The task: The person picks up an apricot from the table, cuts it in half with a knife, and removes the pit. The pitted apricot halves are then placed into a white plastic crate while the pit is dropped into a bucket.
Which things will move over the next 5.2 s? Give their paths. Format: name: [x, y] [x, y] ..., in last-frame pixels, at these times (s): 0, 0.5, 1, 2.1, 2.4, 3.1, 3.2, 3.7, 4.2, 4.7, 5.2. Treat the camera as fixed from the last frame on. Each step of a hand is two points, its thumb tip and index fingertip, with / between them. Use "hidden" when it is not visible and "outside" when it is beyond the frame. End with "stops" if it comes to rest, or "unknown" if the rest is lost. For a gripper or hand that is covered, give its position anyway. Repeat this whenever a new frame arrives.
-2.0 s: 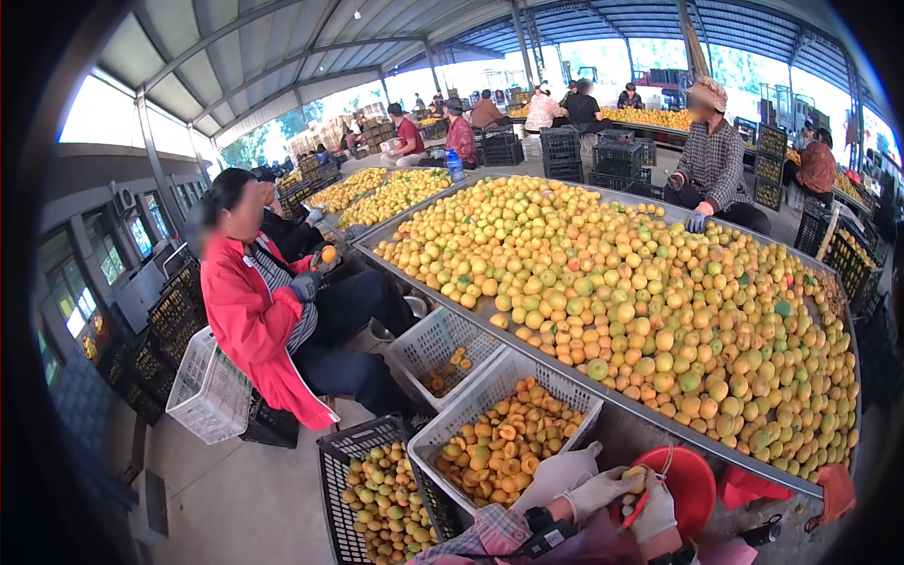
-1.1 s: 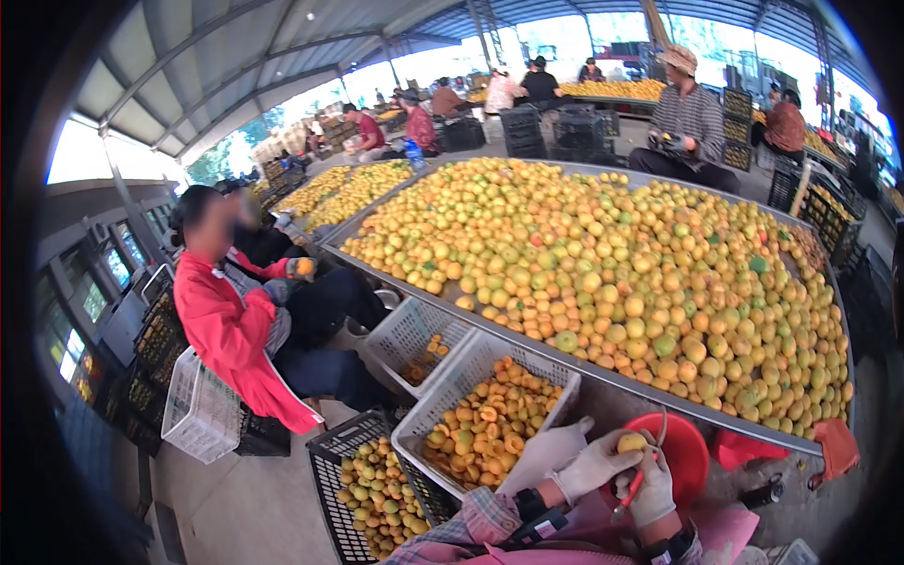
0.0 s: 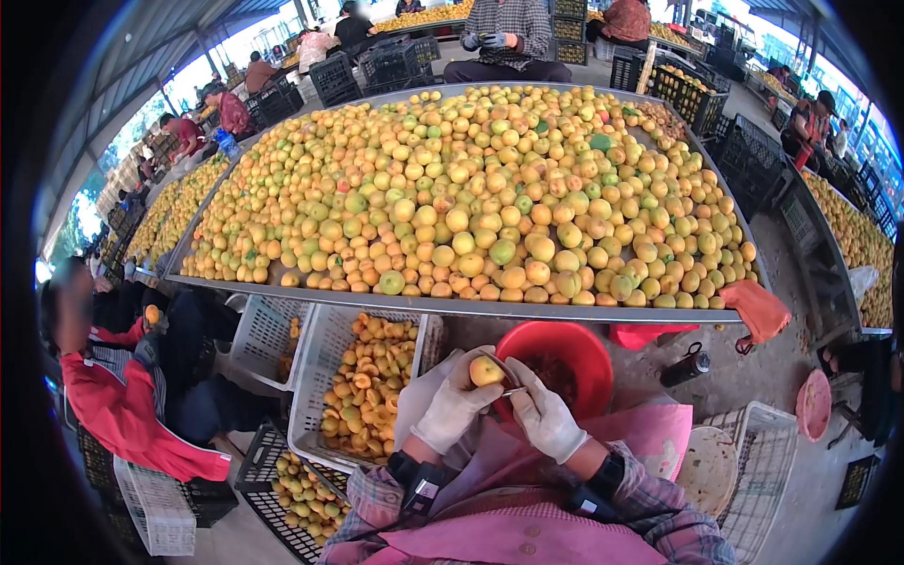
red-handled curved knife: [514, 391] [512, 391] [514, 387] [507, 379] [504, 373] [511, 369] [510, 369] [511, 377] [511, 385] [510, 386] [502, 383]
left hand: [500, 385]/[494, 352] [492, 382]/[495, 362] [500, 390]/[492, 359] [489, 366]/[496, 353] [491, 368]/[487, 349] [497, 371]/[483, 350] [498, 371]/[485, 350] [502, 375]/[483, 357] [501, 383]/[483, 360] [500, 380]/[479, 352] [505, 375]/[486, 368]
right hand: [513, 396]/[513, 361] [512, 398]/[515, 358] [509, 396]/[514, 357] [501, 386]/[507, 344] [499, 384]/[502, 344] [509, 382]/[507, 348] [507, 382]/[504, 348] [501, 383]/[504, 341] [501, 390]/[507, 342] [499, 393]/[503, 348] [495, 402]/[484, 353]

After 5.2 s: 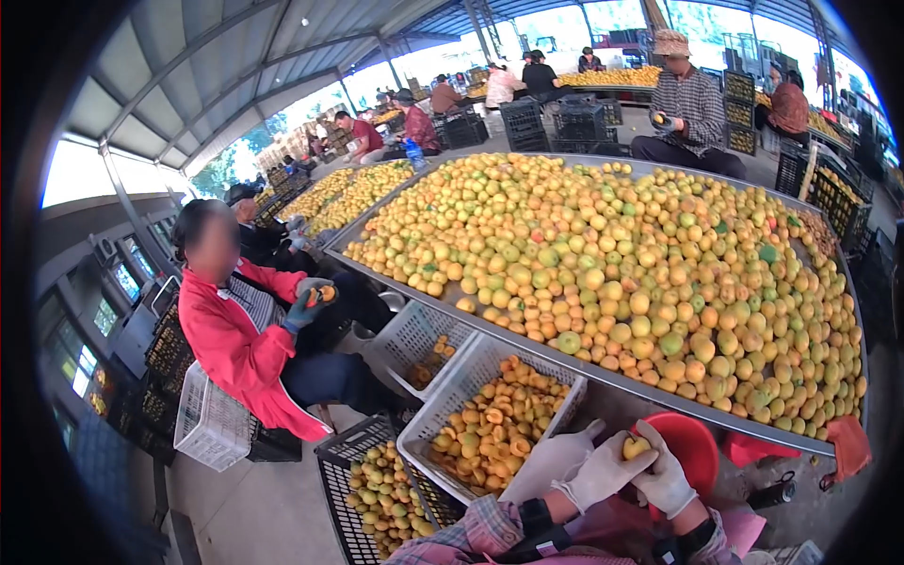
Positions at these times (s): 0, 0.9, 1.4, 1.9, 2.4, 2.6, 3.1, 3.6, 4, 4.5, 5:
red-handled curved knife: [643, 459] [636, 484] [635, 493] [638, 482] [638, 491] [637, 493] [644, 487] [649, 488] [664, 474] [642, 473] [640, 492]
yellow apricot: [637, 449] [630, 469] [625, 478] [632, 465] [632, 474] [632, 477] [641, 465] [640, 477] [649, 455] [614, 444] [467, 439]
left hand: [652, 452]/[634, 442] [643, 475]/[628, 465] [636, 487]/[633, 474] [642, 476]/[628, 459] [637, 485]/[632, 469] [638, 486]/[631, 471] [650, 477]/[636, 460] [635, 497]/[632, 486] [650, 473]/[656, 451] [621, 452]/[620, 431] [485, 444]/[474, 430]
right hand: [630, 473]/[640, 429] [625, 500]/[625, 457] [619, 509]/[619, 466] [622, 495]/[629, 452] [620, 506]/[627, 464] [619, 506]/[626, 465] [629, 493]/[638, 450] [635, 501]/[637, 464] [654, 477]/[655, 436] [633, 474]/[637, 439] [640, 495]/[616, 497]

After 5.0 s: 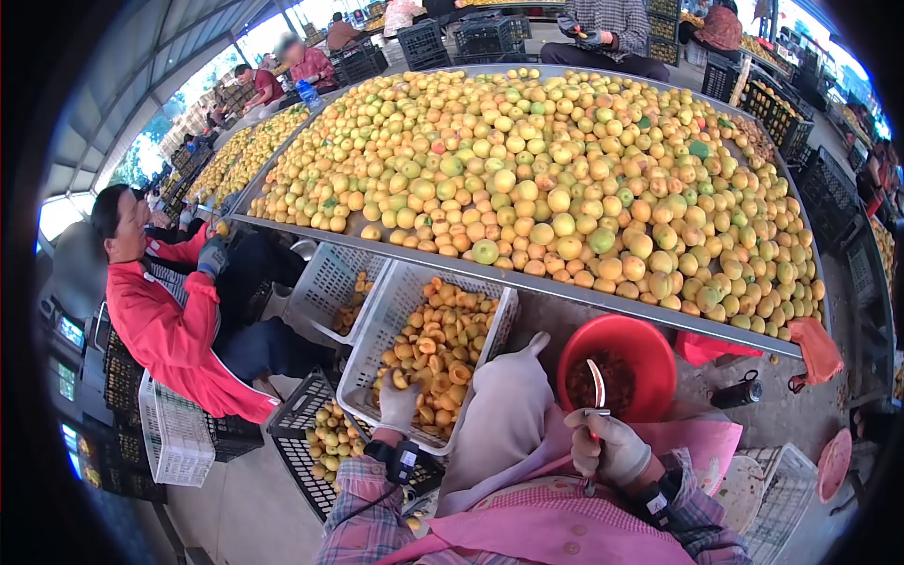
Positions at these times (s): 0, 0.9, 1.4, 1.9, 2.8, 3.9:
red-handled curved knife: [597, 412] [718, 334] [691, 362] [709, 330] [679, 345] [634, 352]
yellow apricot: [400, 379] [598, 369] [604, 378] [611, 393] [606, 399] hidden
left hand: [419, 380]/[404, 367] [616, 387]/[616, 364] [630, 396]/[626, 374] [622, 379]/[627, 377] [611, 390]/[620, 379] [617, 340]/[609, 338]
right hand: [599, 416]/[571, 421] [692, 311]/[683, 347] [653, 356]/[660, 353] [698, 309]/[679, 350] [642, 336]/[650, 362] [616, 353]/[605, 362]

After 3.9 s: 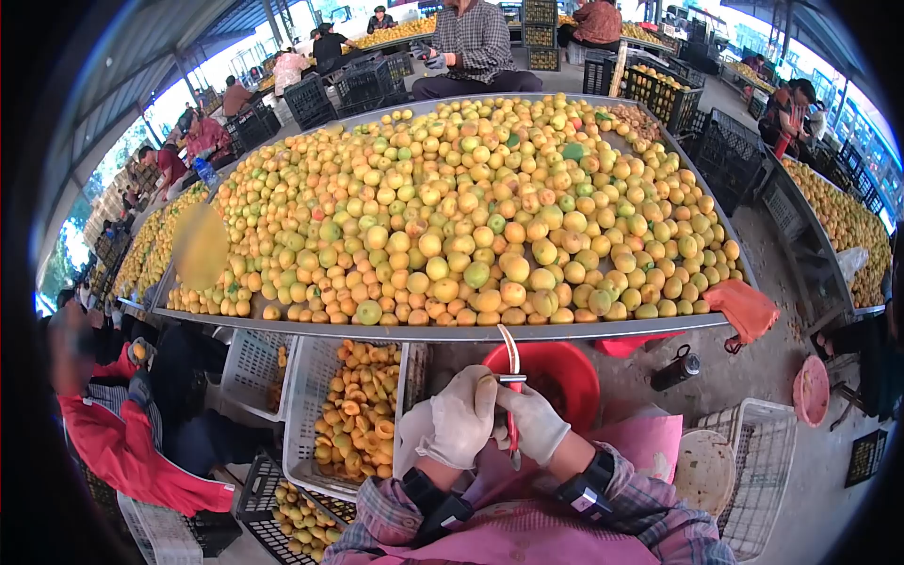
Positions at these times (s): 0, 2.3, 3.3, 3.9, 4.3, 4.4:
red-handled curved knife: [513, 384] [643, 204] [627, 226] [602, 260] [564, 337] [568, 345]
yellow apricot with red blush: hidden hidden hidden [572, 271] [501, 347] [496, 355]
left hand: [488, 378]/[486, 375] [422, 223]/[532, 243] [477, 279]/[511, 279] [511, 292]/[521, 281] [486, 351]/[509, 331] [477, 359]/[502, 340]
right hand: [492, 390]/[486, 399] [636, 211]/[637, 214] [623, 242]/[628, 235] [580, 282]/[580, 259] [540, 354]/[534, 330] [549, 354]/[542, 335]

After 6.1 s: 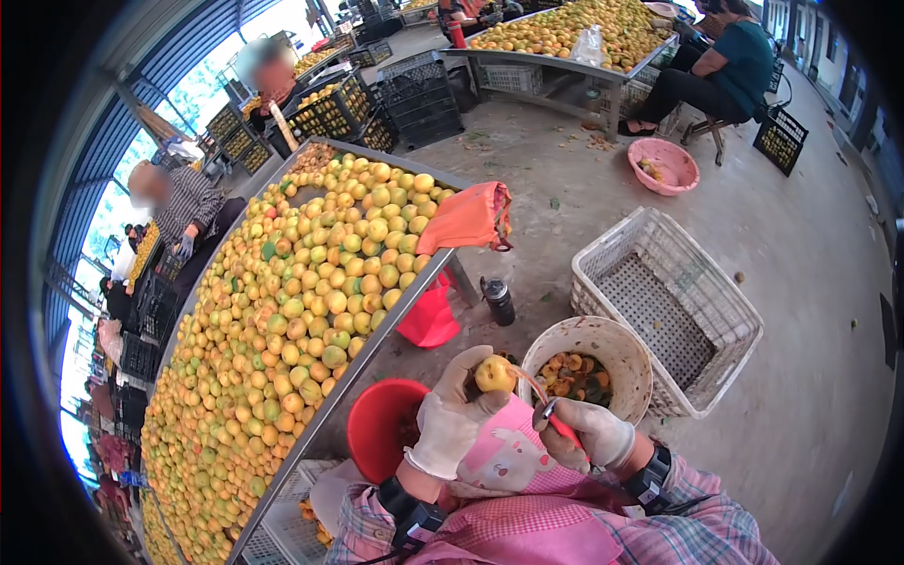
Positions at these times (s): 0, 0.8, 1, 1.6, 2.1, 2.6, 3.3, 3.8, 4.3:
red-handled curved knife: [548, 410] [576, 398] [581, 392] [410, 434] [329, 441] [279, 466] [285, 476] [291, 474] [305, 445]
yellow apricot with red blush: [496, 376] [529, 377] [515, 378] [352, 436] [300, 462] [276, 478] [289, 487] [286, 484] [275, 485]
left hand: [508, 396]/[487, 352] [541, 395]/[519, 359] [530, 399]/[508, 360] [378, 451]/[347, 416] [310, 473]/[299, 445] [274, 487]/[275, 459] [297, 491]/[277, 474] [291, 488]/[276, 469] [278, 494]/[275, 473]
right hand: [559, 406]/[539, 430] [577, 407]/[567, 399] [580, 393]/[572, 394] [411, 450]/[417, 436] [327, 454]/[335, 444] [278, 474]/[274, 460] [283, 481]/[275, 466] [287, 462]/[297, 485] [297, 445]/[304, 448]

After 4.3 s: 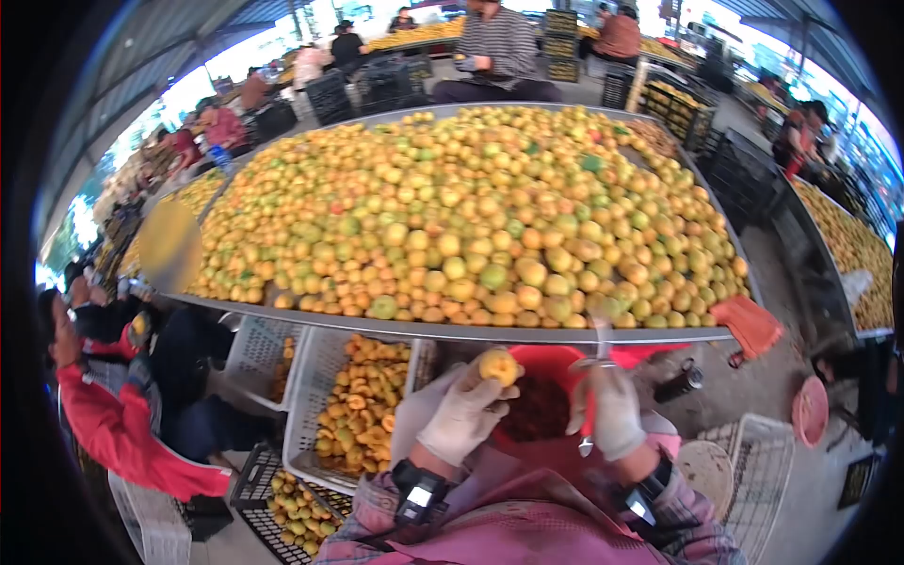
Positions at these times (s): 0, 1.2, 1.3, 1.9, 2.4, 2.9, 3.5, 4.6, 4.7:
red-handled curved knife: [596, 376] [548, 398] [550, 396] [567, 394] [593, 389] [594, 391] [589, 396] [548, 399] [551, 402]
yellow apricot with red blush: [497, 367] [532, 376] [535, 372] [551, 373] [586, 365] [585, 368] [568, 370] [527, 381] [529, 384]
left hand: [498, 382]/[502, 355] [533, 389]/[541, 369] [531, 381]/[545, 365] [555, 382]/[560, 360] [573, 366]/[588, 355] [585, 377]/[588, 357] [583, 388]/[568, 346] [546, 394]/[525, 371] [548, 397]/[528, 375]
right hand: [595, 370]/[579, 372] [539, 409]/[553, 399] [542, 406]/[551, 397] [549, 404]/[562, 391] [575, 395]/[587, 379] [577, 395]/[587, 380] [567, 400]/[580, 386] [536, 407]/[545, 376] [536, 405]/[543, 361]

